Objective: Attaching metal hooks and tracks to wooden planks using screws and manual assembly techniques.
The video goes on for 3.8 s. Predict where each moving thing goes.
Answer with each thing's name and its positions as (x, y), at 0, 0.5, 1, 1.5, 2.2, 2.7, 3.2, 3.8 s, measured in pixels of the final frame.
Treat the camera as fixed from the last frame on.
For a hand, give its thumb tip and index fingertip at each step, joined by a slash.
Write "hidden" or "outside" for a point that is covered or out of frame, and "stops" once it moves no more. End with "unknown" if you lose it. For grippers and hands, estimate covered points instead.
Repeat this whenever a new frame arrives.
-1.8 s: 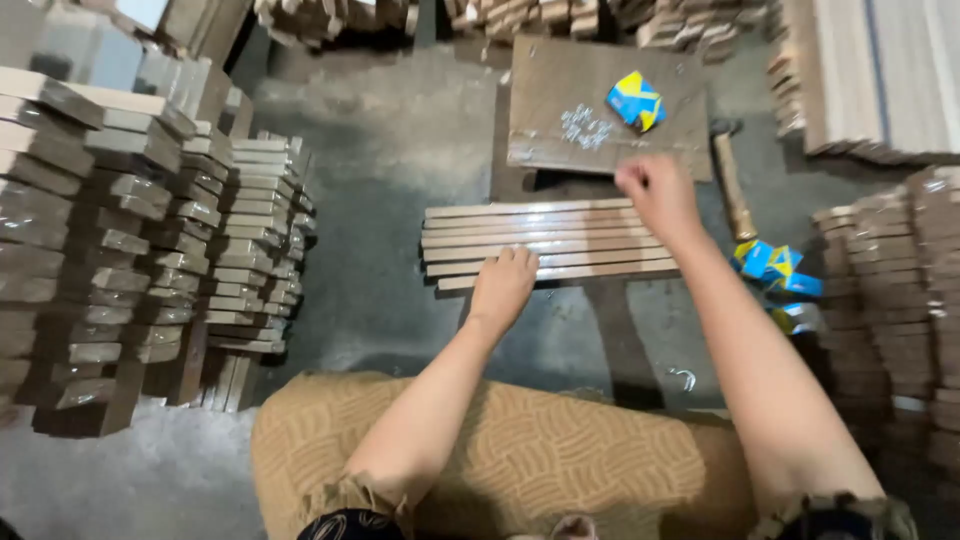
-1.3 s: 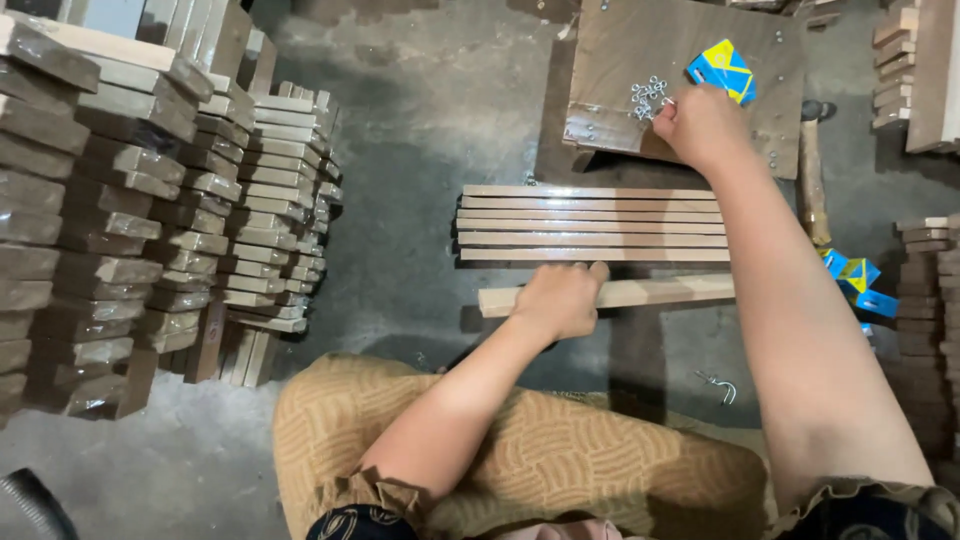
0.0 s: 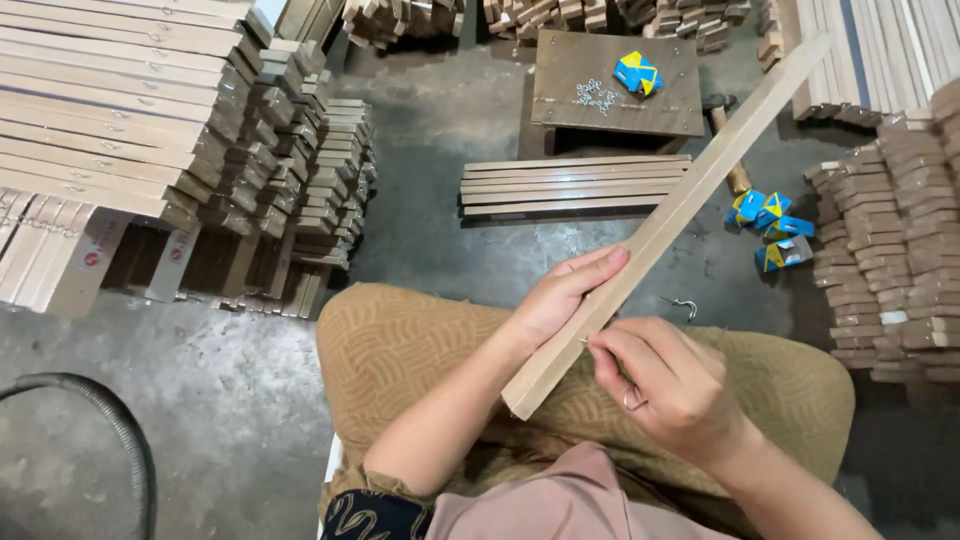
wooden plank with black labeled face: (667, 225) (645, 261) (631, 219) (637, 236) (637, 242) (627, 248) (621, 253) (688, 306)
thin bent wire turning tool: (636, 401) (729, 387) (649, 428) hidden hidden hidden hidden hidden
small metal screw eye: (585, 342) (614, 361) (604, 361) hidden hidden (616, 368) hidden hidden
left hand: (624, 253)/(649, 246) (632, 273)/(647, 251) (621, 281)/(597, 224) (633, 279)/(607, 227) (632, 282)/(609, 229) (628, 280)/(604, 229) (618, 280)/(613, 221) (666, 322)/(678, 282)
right hand: (614, 336)/(603, 341) (627, 380)/(623, 366) (607, 358)/(605, 356) (633, 369)/(630, 372) (612, 369)/(615, 377) (620, 366)/(627, 380) (635, 379)/(638, 372) (711, 345)/(712, 356)

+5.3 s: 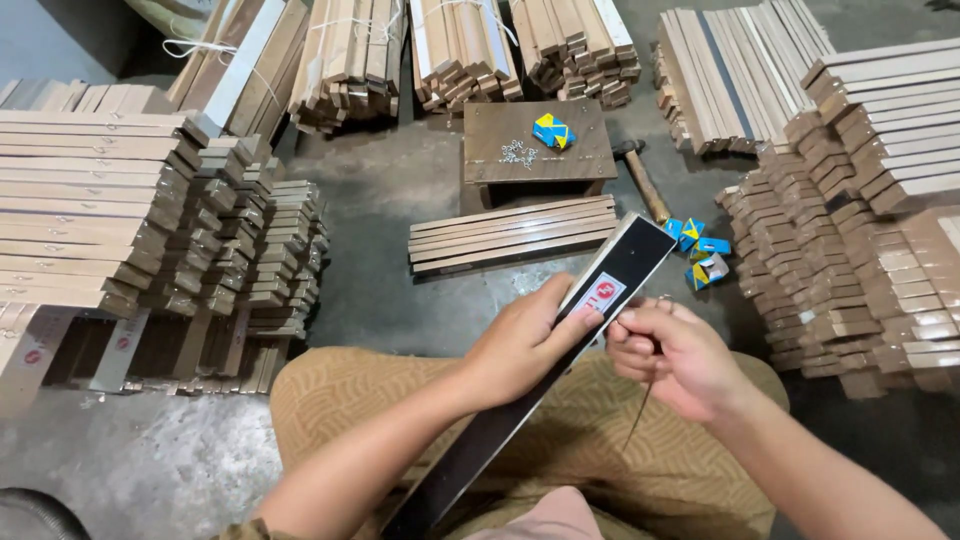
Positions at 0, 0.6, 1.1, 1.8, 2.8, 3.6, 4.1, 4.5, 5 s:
wooden plank with black labeled face: (525, 382) (510, 391) (514, 386) (470, 348) (495, 379) (499, 373) (489, 350) (513, 376) (494, 349)
thin bent wire turning tool: (642, 402) (694, 304) (654, 259) (556, 304) (588, 216) (574, 224) (548, 391) (581, 226) (552, 391)
small metal screw eye: hidden (587, 338) (586, 335) hidden (544, 343) (542, 339) (526, 303) (558, 350) (533, 313)
left hand: (591, 305)/(587, 297) (562, 332)/(576, 316) (558, 331)/(572, 305) (485, 288)/(487, 280) (511, 339)/(510, 341) (506, 343)/(512, 345) (497, 304)/(505, 305) (520, 350)/(531, 336) (500, 311)/(509, 308)
right hand: (618, 312)/(615, 332) (844, 175)/(759, 240) (694, 181)/(665, 232) (610, 304)/(615, 284) (582, 153)/(585, 137) (571, 153)/(572, 133) (561, 491)/(592, 468) (565, 174)/(579, 137) (551, 467)/(558, 466)

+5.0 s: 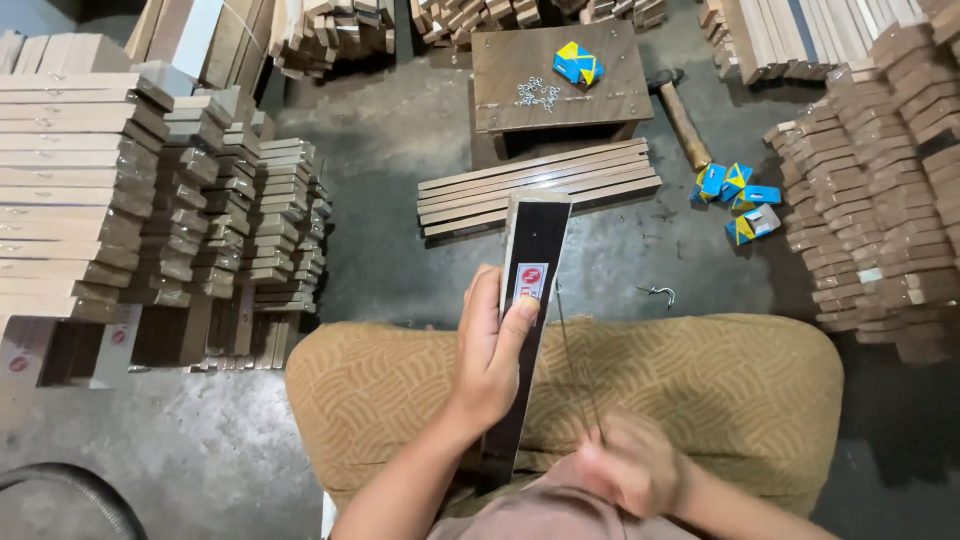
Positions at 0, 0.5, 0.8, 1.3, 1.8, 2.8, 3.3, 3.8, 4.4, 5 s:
wooden plank with black labeled face: (519, 342) (521, 362) (519, 349) (501, 330) (521, 177) (414, 146) (419, 145) (421, 142) (426, 141) (455, 148)
thin bent wire turning tool: (581, 375) (609, 217) (580, 262) (551, 305) hidden hidden (549, 70) (560, 61) (580, 57) (541, 154)
small metal screw eye: (558, 289) (566, 312) hidden hidden hidden hidden hidden hidden hidden hidden
small metal screw eye: hidden hidden hidden hidden hidden hidden hidden hidden (555, 72) (493, 237)
left hand: (525, 300)/(534, 293) (528, 327)/(537, 313) (523, 319)/(531, 313) (508, 314)/(512, 301) (507, 347)/(496, 304) (444, 214)/(451, 214) (448, 214)/(455, 211) (450, 210)/(457, 208) (454, 211)/(460, 204) (465, 219)/(475, 208)
right hand: (581, 458)/(589, 455) (657, 34)/(631, 43) (554, 188)/(547, 194) (566, 341)/(544, 316) (548, 225)/(542, 211) (542, 101)/(549, 101) (550, 89)/(550, 88) (553, 85)/(548, 90) (557, 71)/(561, 67) (497, 237)/(498, 227)

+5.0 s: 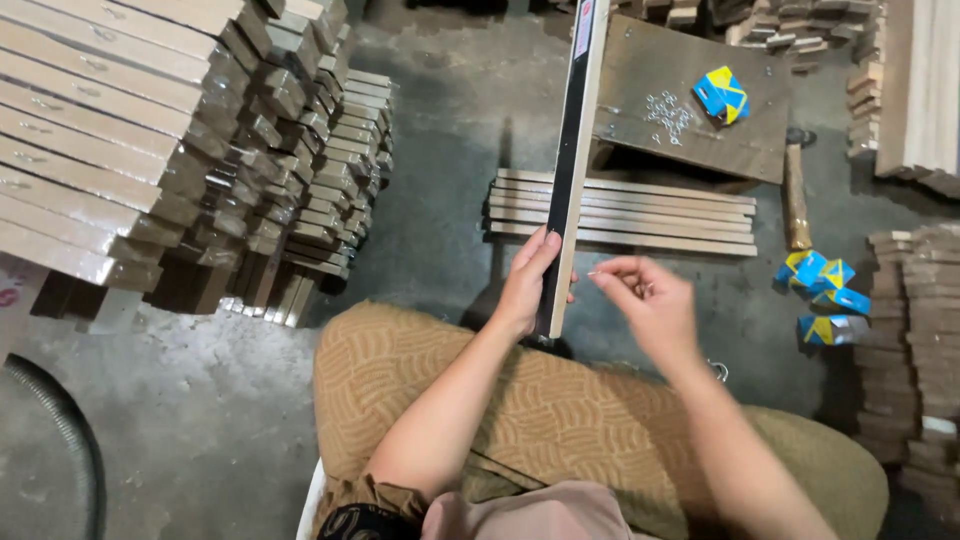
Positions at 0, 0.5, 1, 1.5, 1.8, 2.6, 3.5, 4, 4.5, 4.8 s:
wooden plank with black labeled face: (571, 150) (613, 180) (624, 198) (649, 202) (669, 209) (664, 213) (653, 217) (664, 229) (667, 231) (647, 215)
thin bent wire turning tool: (673, 195) (596, 322) (613, 322) (628, 322) (638, 322) hidden hidden (656, 408) (647, 393) hidden
small metal screw eye: (591, 274) (583, 319) (588, 327) (600, 341) (601, 337) (604, 342) (613, 342) (622, 367) stops
left hand: (558, 236)/(565, 222) (578, 274)/(587, 257) (586, 302)/(577, 264) (600, 308)/(594, 270) (611, 315)/(606, 273) (609, 315)/(604, 276) (612, 311)/(605, 279) (619, 340)/(611, 290) (617, 342)/(609, 293) (615, 329)/(610, 290)
right hand: (596, 275)/(601, 265) (595, 315)/(593, 316) (595, 330)/(595, 331) (606, 342)/(603, 340) (605, 341)/(607, 340) (609, 341)/(608, 347) (616, 356)/(625, 338) (618, 374)/(631, 358) (626, 367)/(624, 364) (638, 370)/(622, 373)

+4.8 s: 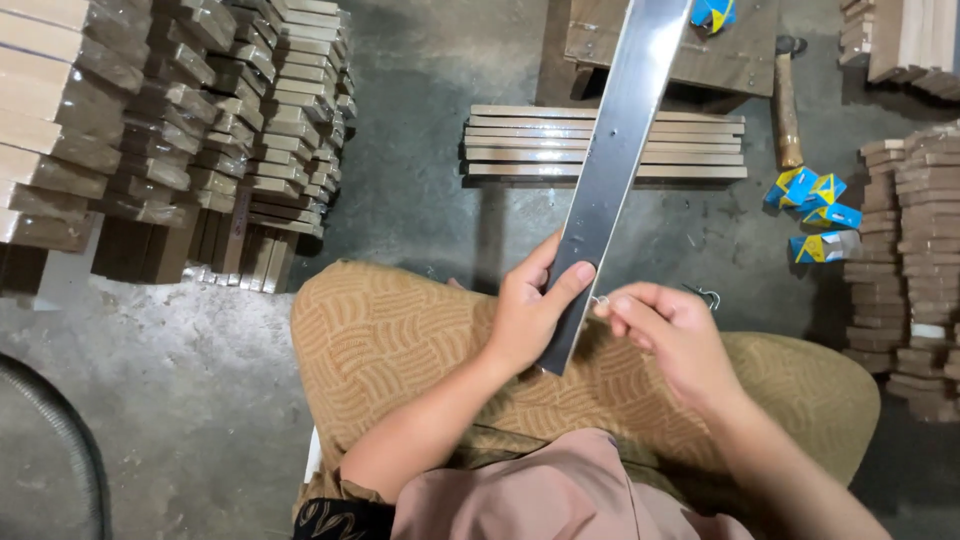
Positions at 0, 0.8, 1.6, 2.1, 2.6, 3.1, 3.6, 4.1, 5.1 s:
wooden plank with black labeled face: (617, 135) (698, 183) (694, 172) (715, 187) (709, 173) (540, 116) (552, 117) (540, 117) (555, 123)
small metal screw eye: (600, 303) (619, 349) (616, 340) (614, 342) (597, 336) hidden hidden hidden hidden
left hand: (589, 262)/(583, 222) (601, 329)/(596, 287) (607, 311)/(600, 258) (610, 316)/(605, 264) (598, 298)/(598, 258) (537, 223)/(540, 211) (545, 216)/(543, 201) (541, 207)/(539, 201) (546, 216)/(550, 211)
right hand: (617, 303)/(601, 307) (626, 335)/(625, 389) (628, 314)/(602, 348) (611, 337)/(600, 359) (605, 329)/(602, 336) (832, 245)/(844, 250) (801, 207)/(805, 205) (630, 57)/(633, 54) (571, 251)/(570, 242)

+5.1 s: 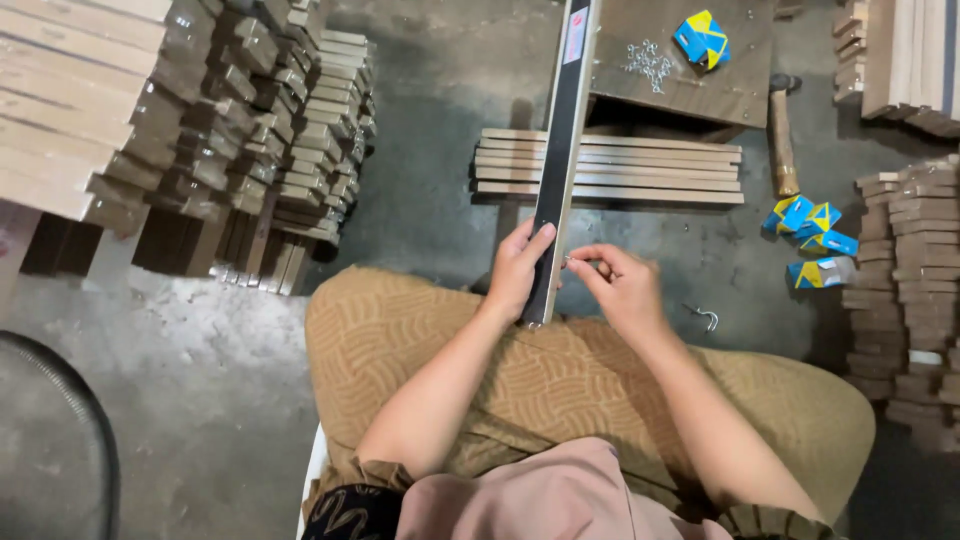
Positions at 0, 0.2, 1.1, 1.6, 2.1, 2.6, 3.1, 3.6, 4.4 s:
wooden plank with black labeled face: (564, 143) (579, 153) (594, 159) (624, 179) (615, 170) (608, 167) stops
thin bent wire turning tool: hidden hidden (589, 284) (612, 272) (608, 268) (605, 263) (601, 259) (570, 280) hidden
small metal screw eye: (566, 262) (566, 276) (573, 276) (575, 293) (570, 286) stops
left hand: (553, 228)/(557, 225) (557, 242)/(565, 237) (567, 245)/(566, 223) (583, 264)/(578, 228) (576, 258)/(571, 223) (569, 253)/(563, 224) (574, 249)/(564, 222) stops
right hand: (576, 262)/(575, 253) (574, 274)/(572, 270) (583, 277)/(580, 272) (577, 294)/(586, 268) (574, 287)/(573, 288) (577, 277)/(575, 287) (579, 278)/(573, 291) (575, 280)/(582, 277) (575, 281)/(574, 282)

